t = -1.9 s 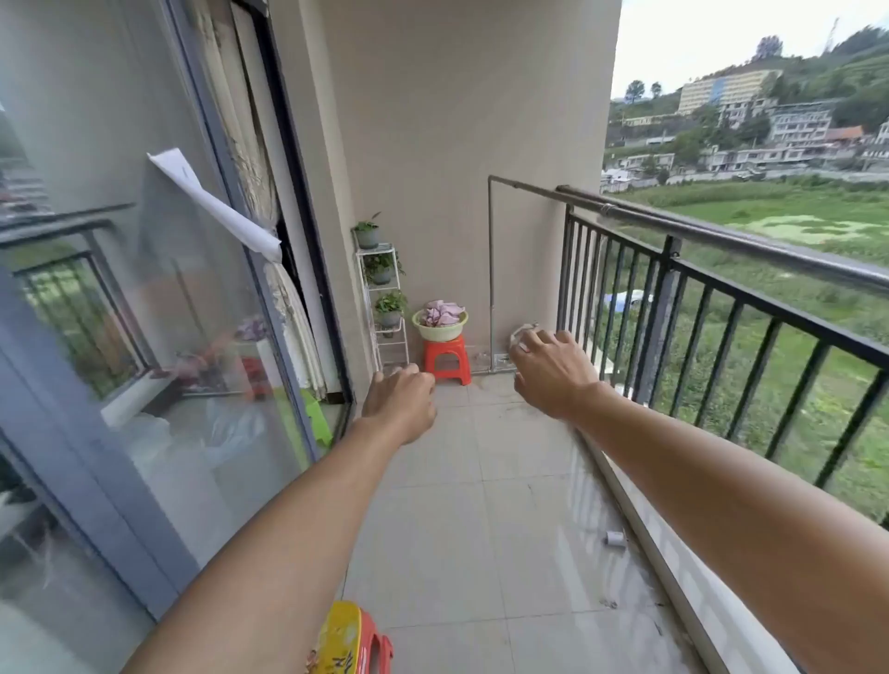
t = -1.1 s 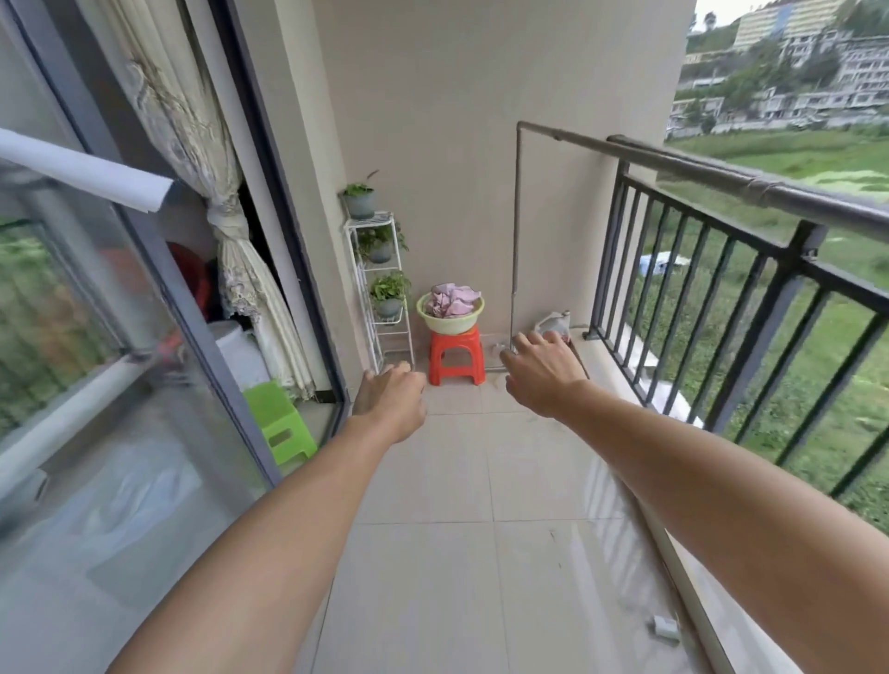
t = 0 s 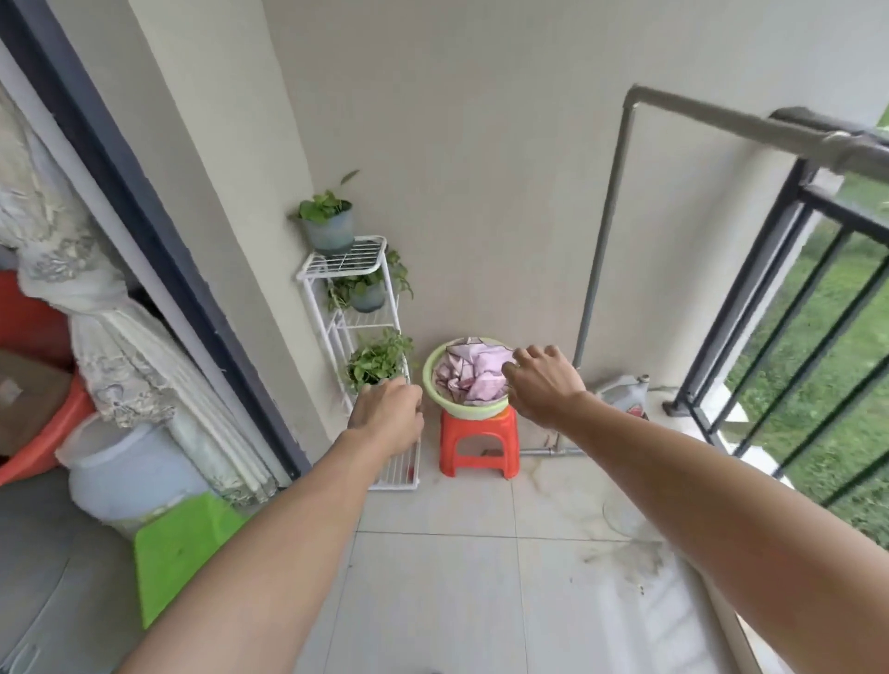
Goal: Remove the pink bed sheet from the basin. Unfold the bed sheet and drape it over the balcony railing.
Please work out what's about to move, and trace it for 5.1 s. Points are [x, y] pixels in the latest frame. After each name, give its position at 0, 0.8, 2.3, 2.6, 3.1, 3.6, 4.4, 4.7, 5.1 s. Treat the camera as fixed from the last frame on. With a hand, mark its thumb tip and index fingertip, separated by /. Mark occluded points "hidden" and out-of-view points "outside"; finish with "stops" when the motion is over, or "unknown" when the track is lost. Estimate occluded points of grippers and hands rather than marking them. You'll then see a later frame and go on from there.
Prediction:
pink floral bed sheet: [472, 371] [472, 371] [468, 287] [465, 260] [453, 201] [492, 130] [647, 139] [640, 153] [611, 163]
left hand: [418, 408]/[416, 403] [444, 300]/[442, 304] [441, 274]/[446, 275] [440, 246]/[435, 247] [446, 133]/[441, 137] [485, 18]/[479, 34] [680, 23]/[689, 37] [653, 69]/[647, 87] [655, 94]/[669, 89]
right hand: [512, 387]/[510, 369] [497, 305]/[499, 301] [505, 267]/[503, 269] [518, 232]/[514, 232] [513, 172]/[523, 163] [584, 24]/[573, 24] [821, 3]/outside [808, 61]/[773, 59] [663, 65]/[712, 52]

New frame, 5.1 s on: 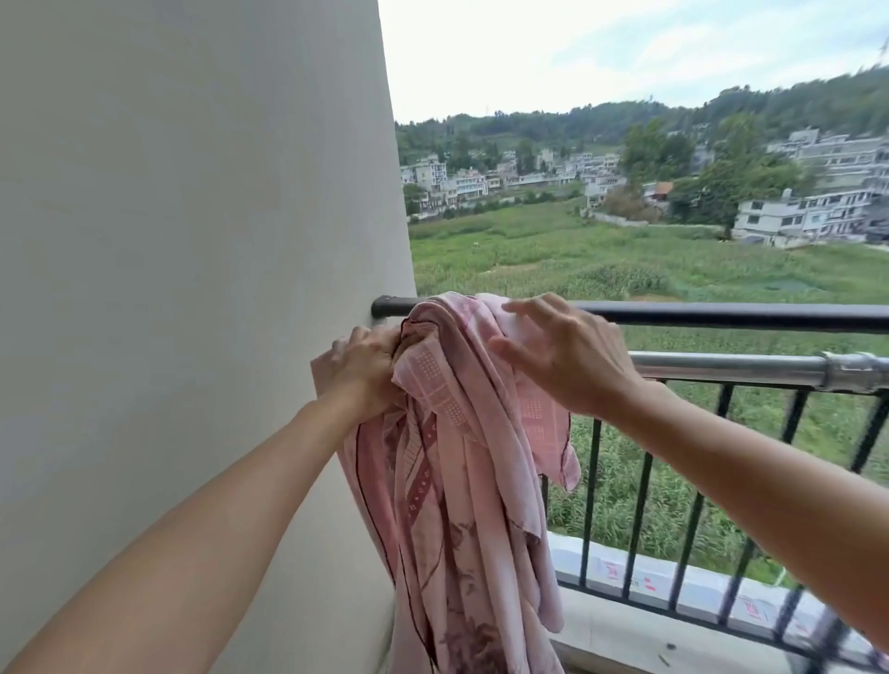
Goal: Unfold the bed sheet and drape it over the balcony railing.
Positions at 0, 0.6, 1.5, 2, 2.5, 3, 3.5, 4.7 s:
pink floral bed sheet: [458, 479] [500, 441] [495, 430] [510, 398] [485, 460] [518, 402] [577, 490] [642, 430]
left hand: [416, 359]/[413, 344] [424, 340]/[411, 352] [424, 296]/[427, 314] [453, 304]/[464, 312] [466, 287]/[458, 310] [466, 168]/[452, 208] [496, 323]/[469, 330] [579, 232]/[552, 277]
right hand: [490, 337]/[506, 303] [519, 194]/[523, 200] [643, 281]/[621, 276] [649, 230]/[660, 221] [524, 417]/[571, 373] [695, 179]/[698, 181] [689, 326]/[697, 323] [755, 252]/[767, 278]

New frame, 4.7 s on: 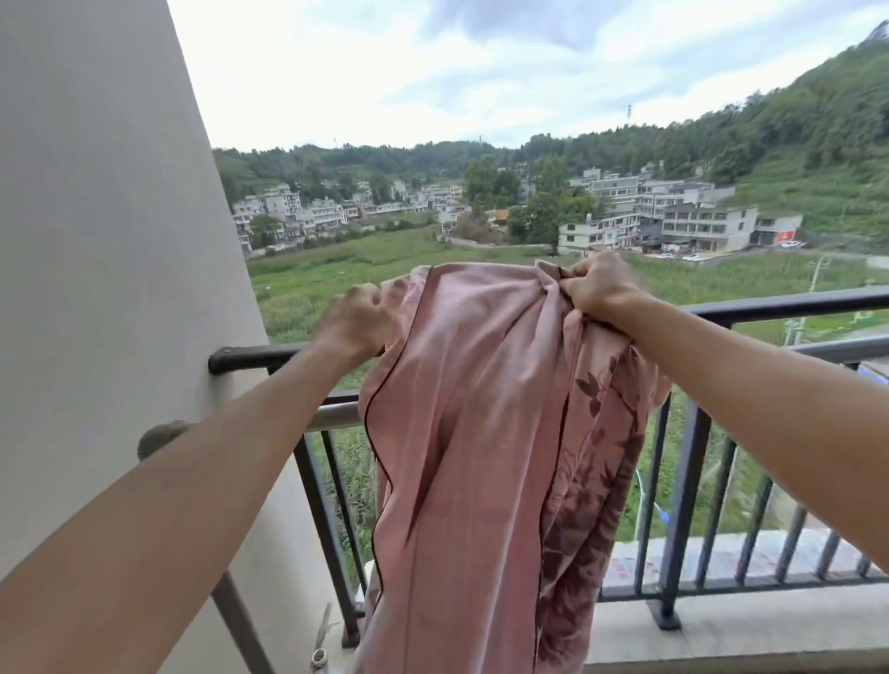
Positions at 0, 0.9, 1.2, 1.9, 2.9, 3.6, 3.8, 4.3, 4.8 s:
pink floral bed sheet: [493, 459] [468, 552] [462, 542] [500, 578] [647, 604] [501, 576] [491, 505] [516, 551] [497, 474]
left hand: [407, 276]/[390, 320] [302, 319]/[300, 331] [152, 357]/[152, 365] [495, 403]/[487, 379] [334, 447]/[299, 434] [159, 357]/[157, 388] [196, 298]/[173, 312] [265, 419]/[247, 415] [221, 285]/[219, 334]
right hand: [556, 283]/[568, 304] [518, 375]/[496, 361] [619, 314]/[615, 305] [631, 360]/[642, 375] [580, 377]/[577, 358] [422, 308]/[437, 325] [452, 230]/[464, 242] [389, 362]/[406, 360] [438, 209]/[425, 214]

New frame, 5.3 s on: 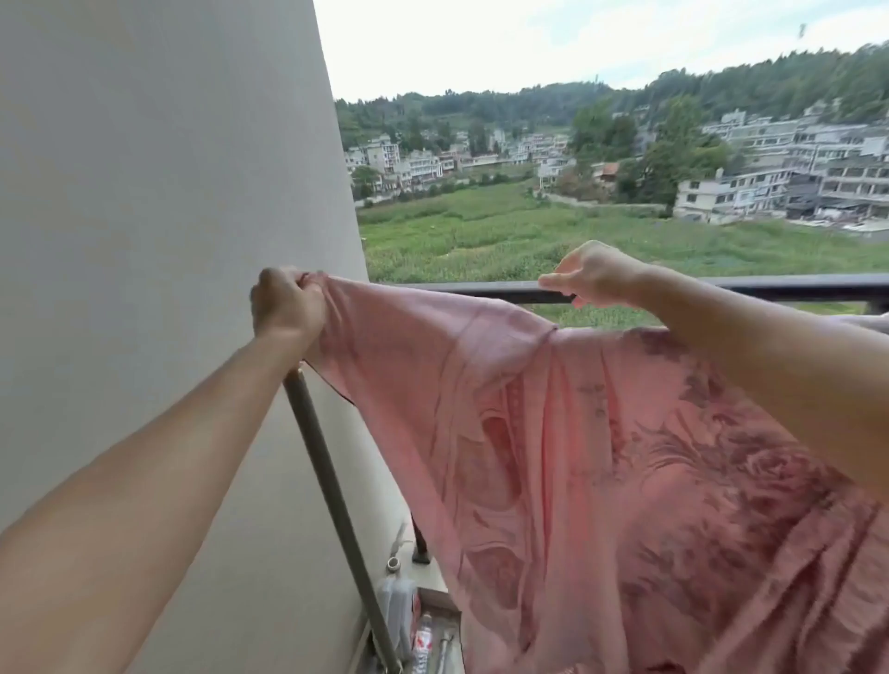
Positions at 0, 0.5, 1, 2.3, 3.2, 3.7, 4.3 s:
pink floral bed sheet: [618, 486] [593, 489] [611, 503] [603, 538] [655, 522] [769, 531] [764, 573]
left hand: [317, 271]/[316, 300] [323, 269]/[321, 286] [337, 313]/[324, 302] [254, 327]/[258, 324] [608, 304]/[576, 329] [605, 312]/[570, 335] [597, 321]/[574, 336]
right hand: [539, 284]/[568, 302] [602, 253]/[598, 259] [477, 334]/[494, 319] [490, 305]/[489, 303] outside outside [788, 299]/[787, 288]

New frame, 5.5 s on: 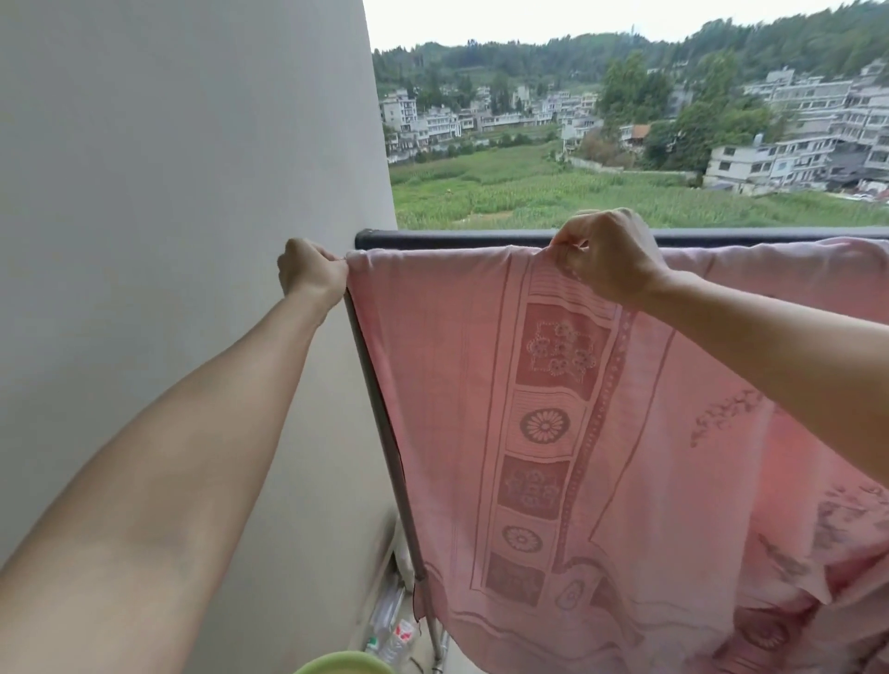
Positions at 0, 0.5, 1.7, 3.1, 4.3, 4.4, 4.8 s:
pink floral bed sheet: [625, 459] [614, 442] [616, 450] [617, 440] [679, 425] [697, 422] [753, 438]
left hand: [346, 257]/[342, 268] [234, 271]/[236, 263] [356, 243]/[344, 220] [479, 239]/[462, 269] [651, 239]/[615, 267] [699, 243]/[650, 265] [761, 235]/[682, 273]
right hand: [552, 248]/[553, 246] [494, 262]/[499, 248] [525, 210]/[531, 214] [558, 219]/[569, 219] [762, 200]/[768, 207] outside outside

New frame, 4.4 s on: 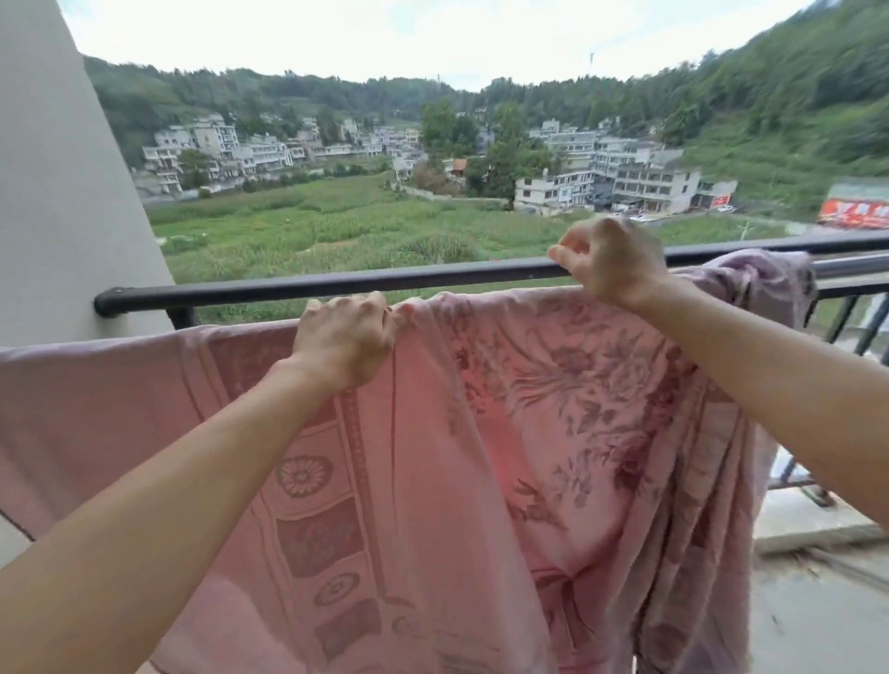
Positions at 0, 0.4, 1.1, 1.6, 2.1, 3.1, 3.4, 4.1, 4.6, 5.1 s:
pink floral bed sheet: [438, 479] [494, 476] [538, 467] [512, 477] [523, 466] [647, 445] [669, 432] [767, 411] [774, 436] [775, 423]
left hand: [411, 303]/[379, 326] [461, 291]/[414, 327] [448, 286]/[411, 317] [448, 290]/[409, 290] [572, 292]/[558, 287] [630, 284]/[593, 288] [695, 268]/[687, 257] [748, 253]/[710, 282] [721, 271]/[695, 305] [747, 245]/[714, 267]
right hand: [550, 250]/[560, 257] [765, 300]/[755, 283] [627, 261]/[644, 280] [662, 254]/[659, 256] [741, 297]/[751, 265] [797, 277]/[769, 267] [861, 248]/[874, 258] outside [819, 270]/[816, 277] outside

